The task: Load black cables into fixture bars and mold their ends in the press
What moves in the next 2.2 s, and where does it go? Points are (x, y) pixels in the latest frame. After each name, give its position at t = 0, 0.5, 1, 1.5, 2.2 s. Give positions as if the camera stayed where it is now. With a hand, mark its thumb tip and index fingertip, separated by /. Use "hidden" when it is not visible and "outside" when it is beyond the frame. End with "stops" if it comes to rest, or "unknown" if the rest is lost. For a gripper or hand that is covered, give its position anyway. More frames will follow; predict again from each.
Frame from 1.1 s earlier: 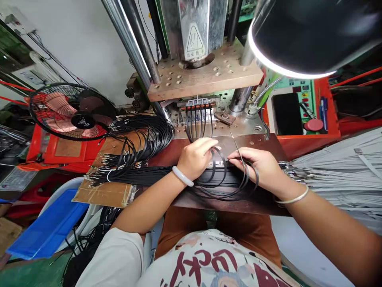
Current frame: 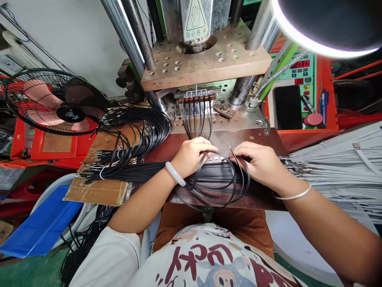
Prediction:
slotted metal fixture bar: (217, 159) (224, 155) (232, 157) stops
left hand: (210, 151)/(217, 151) (218, 159)/(219, 162) (214, 156)/(220, 156) (214, 157)/(215, 156) (210, 155)/(211, 157)
right hand: (231, 157)/(232, 163) (237, 154)/(227, 158) (261, 147)/(258, 149) (247, 154)/(240, 157) (254, 146)/(253, 143)

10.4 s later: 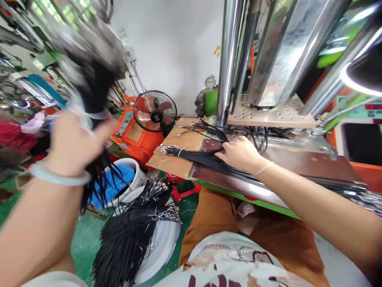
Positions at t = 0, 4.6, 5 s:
right hand: (216, 155)/(226, 154) (262, 211)/(260, 209) (310, 245)/(302, 243)

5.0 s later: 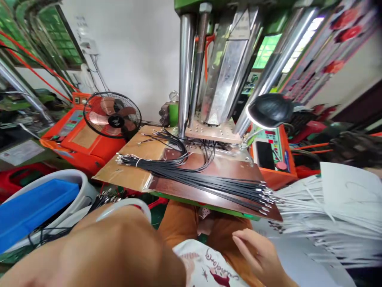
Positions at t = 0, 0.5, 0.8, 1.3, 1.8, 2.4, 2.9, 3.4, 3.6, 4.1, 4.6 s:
slotted metal fixture bar: hidden hidden (227, 151) (227, 148) (221, 168) (225, 168) stops
small bunch of flat black cables: hidden hidden hidden hidden hidden hidden hidden hidden hidden (240, 172) (232, 172)
right hand: (236, 240)/(232, 240) (245, 214)/(245, 199) (240, 193)/(238, 179) (226, 151)/(224, 150) (233, 169)/(232, 168) (269, 173)/(271, 171) (258, 187)/(254, 187) (266, 183)/(263, 182) (271, 168)/(273, 164) (279, 174)/(281, 174) (275, 174)/(277, 173)

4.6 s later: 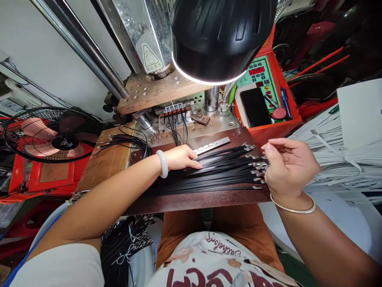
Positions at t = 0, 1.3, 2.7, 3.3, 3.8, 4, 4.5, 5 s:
slotted metal fixture bar: (209, 147) (201, 163) (206, 164) (210, 162) (211, 161) (207, 163) (215, 161) (216, 160)
small bunch of flat black cables: (209, 160) (171, 158) (206, 192) (207, 194) (208, 195) (208, 198) (202, 198) (203, 199)
left hand: (205, 168)/(191, 169) (191, 137)/(193, 139) (198, 159)/(203, 159) (201, 163)/(204, 164) (202, 164)/(205, 167) (196, 161)/(199, 160) (191, 162)/(195, 162) (194, 164)/(197, 166)
right hand: (266, 146)/(270, 141) (204, 158)/(204, 154) (214, 160)/(207, 162) (219, 157)/(214, 160) (220, 158)/(216, 161) (219, 159)/(214, 162) (246, 157)/(243, 158) (247, 149)/(249, 156)

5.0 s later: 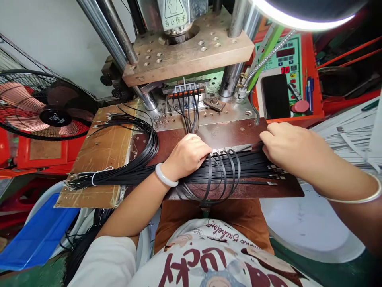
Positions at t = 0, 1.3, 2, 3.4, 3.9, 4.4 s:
slotted metal fixture bar: (186, 94) (186, 94) (186, 94) (192, 95) (206, 106) (222, 119)
slotted metal fixture bar: (228, 150) (213, 154) (217, 152) (220, 153) stops
small bunch of flat black cables: (191, 126) (191, 126) (191, 126) (198, 136) (196, 119) (194, 137)
translucent plastic molding runner: (185, 87) (185, 87) (185, 87) (190, 93) (169, 96) hidden
left hand: (208, 152)/(210, 155) (200, 144)/(203, 144) (203, 152)/(207, 153) (176, 104)/(176, 102) (226, 139)/(225, 118) (205, 89)/(209, 99)
right hand: (268, 141)/(269, 149) (245, 147)/(237, 152) (235, 152)/(229, 150) (204, 93)/(207, 101) (222, 103)/(198, 98) (237, 124)/(232, 122)

